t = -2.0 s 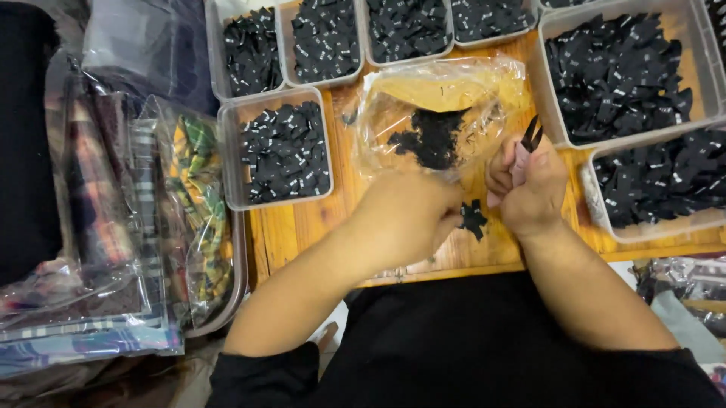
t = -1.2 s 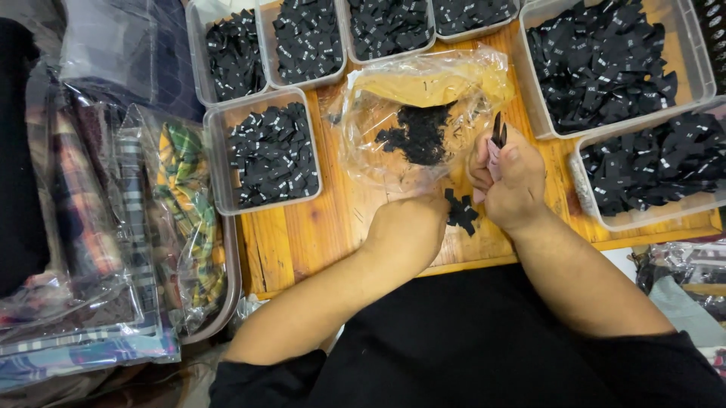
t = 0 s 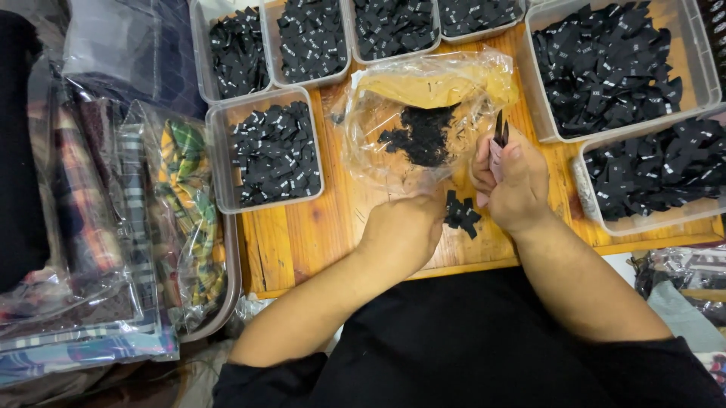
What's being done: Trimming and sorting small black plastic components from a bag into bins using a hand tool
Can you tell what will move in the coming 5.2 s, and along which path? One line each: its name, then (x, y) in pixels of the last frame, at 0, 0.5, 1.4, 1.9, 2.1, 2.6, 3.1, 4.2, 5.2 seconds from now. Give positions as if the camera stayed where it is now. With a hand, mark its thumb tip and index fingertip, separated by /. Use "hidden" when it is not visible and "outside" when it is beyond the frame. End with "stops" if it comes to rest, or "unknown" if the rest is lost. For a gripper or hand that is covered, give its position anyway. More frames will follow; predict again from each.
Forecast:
pink-handled thread snips: (497, 153) (497, 154) (484, 158) (462, 168) (463, 168) (458, 169) (456, 167) (444, 162) (462, 155)
small black size label: hidden hidden (434, 154) (438, 149) (437, 148) (437, 152) (436, 152) (426, 154) (405, 143)
left hand: (439, 220)/(435, 220) (443, 220)/(439, 216) (426, 155)/(428, 140) (437, 158)/(440, 147) (435, 152)/(439, 143) (429, 152)/(434, 148) (433, 156)/(434, 151) (426, 154)/(430, 151) (410, 148)/(409, 125)
right hand: (520, 139)/(477, 161) (519, 141)/(476, 160) (497, 147)/(464, 164) (461, 165)/(446, 177) (462, 166)/(448, 179) (457, 166)/(446, 182) (457, 165)/(445, 183) (444, 158)/(449, 190) (475, 143)/(466, 185)

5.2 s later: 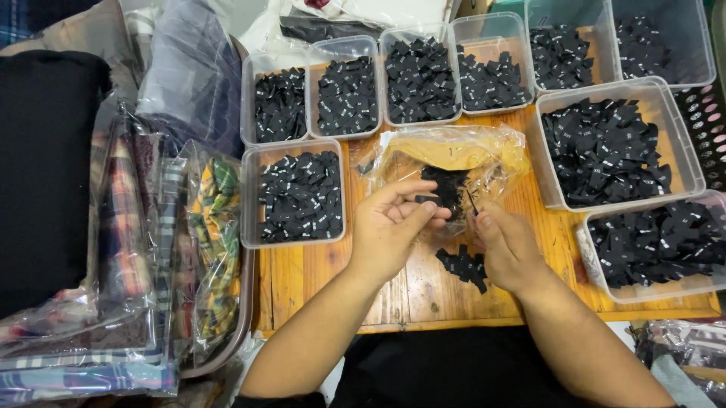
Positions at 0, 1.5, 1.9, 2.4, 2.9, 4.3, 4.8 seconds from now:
pink-handled thread snips: (478, 215) (462, 220) (458, 217) (480, 211) (478, 209) (538, 207) (541, 205)
small black size label: (428, 201) (448, 207) (447, 208) (430, 193) (420, 152) hidden hidden
left hand: (432, 205)/(433, 185) (444, 212)/(434, 182) (441, 209)/(432, 183) (414, 192)/(423, 179) (410, 161)/(412, 147) (472, 269)/(480, 245) (486, 266)/(492, 251)
right hand: (490, 206)/(479, 242) (463, 216)/(452, 239) (457, 212)/(455, 239) (489, 201)/(471, 232) (487, 206)/(465, 217) (572, 189)/(521, 198) (577, 190)/(523, 200)

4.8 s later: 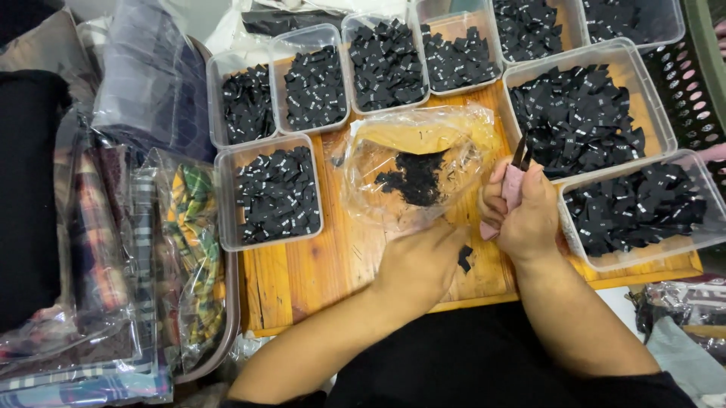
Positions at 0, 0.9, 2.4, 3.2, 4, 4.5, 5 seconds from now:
pink-handled thread snips: (513, 182) (477, 195) (445, 203) (441, 200) (448, 197) (448, 195) (444, 202)
small black size label: hidden (429, 197) (424, 188) (424, 189) (418, 184) (392, 184) (406, 188)
left hand: (460, 249)/(467, 233) (414, 189)/(421, 174) (421, 187)/(425, 181) (421, 186)/(425, 179) (410, 184)/(412, 175) (400, 187)/(396, 163) (408, 189)/(399, 176)
right hand: (546, 165)/(496, 179) (443, 198)/(443, 190) (443, 205)/(432, 211) (443, 197)/(437, 218) (457, 188)/(443, 220) (457, 193)/(444, 219) (449, 198)/(438, 223)

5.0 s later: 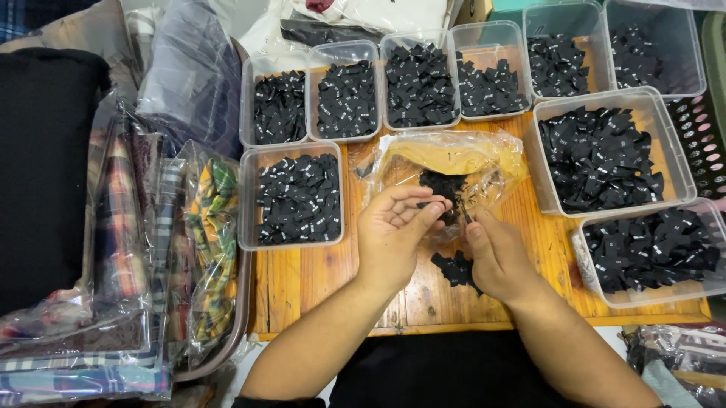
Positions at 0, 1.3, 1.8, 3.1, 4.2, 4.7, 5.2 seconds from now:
pink-handled thread snips: (470, 223) (459, 228) (456, 224) (478, 222) (504, 219) (499, 218) (497, 218)
small black size label: (437, 205) (443, 211) (445, 211) (427, 185) hidden hidden hidden
left hand: (439, 207)/(431, 193) (449, 214)/(429, 203) (442, 211)/(424, 200) (420, 195)/(419, 180) (444, 248)/(454, 239) (454, 283)/(464, 263) (457, 284)/(465, 257)
right hand: (477, 220)/(461, 243) (462, 226)/(453, 244) (458, 221)/(455, 247) (483, 208)/(472, 244) (514, 200)/(492, 229) (511, 200)/(488, 228) (508, 203)/(485, 230)

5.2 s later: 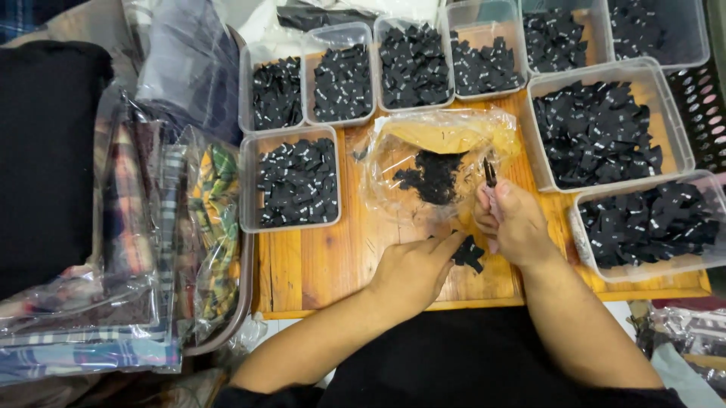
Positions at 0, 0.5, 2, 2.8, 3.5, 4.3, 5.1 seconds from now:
pink-handled thread snips: (492, 196) (492, 197) (490, 197) (464, 196) (458, 198) (453, 200) (449, 199)
left hand: (453, 262)/(461, 236) (453, 260)/(462, 235) (439, 186)/(434, 158) (432, 179)/(418, 142) (436, 185)/(418, 142) (431, 187)/(420, 151) (429, 189)/(421, 158)
right hand: (502, 180)/(481, 209) (502, 182)/(482, 211) (466, 203)/(457, 189) (462, 199)/(458, 208) (461, 199)/(455, 209) (456, 200)/(457, 216) (448, 193)/(458, 221)

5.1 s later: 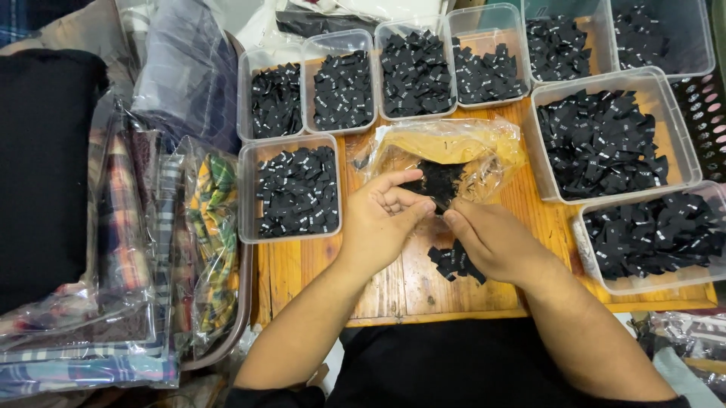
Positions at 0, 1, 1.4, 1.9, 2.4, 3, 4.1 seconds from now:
pink-handled thread snips: (449, 213) (477, 210) (479, 211) (485, 207) (465, 208) (458, 210) (453, 210)
left hand: (429, 204)/(421, 172) (430, 191)/(424, 171) (443, 203)/(454, 192) (440, 212)/(444, 201) (427, 195)/(432, 182) (432, 195)/(436, 188) (431, 197)/(435, 191)
right hand: (448, 208)/(459, 235) (442, 209)/(445, 194) (443, 213)/(449, 215) (451, 209)/(450, 203) (472, 205)/(447, 216) (460, 212)/(450, 225) (455, 211)/(449, 227)

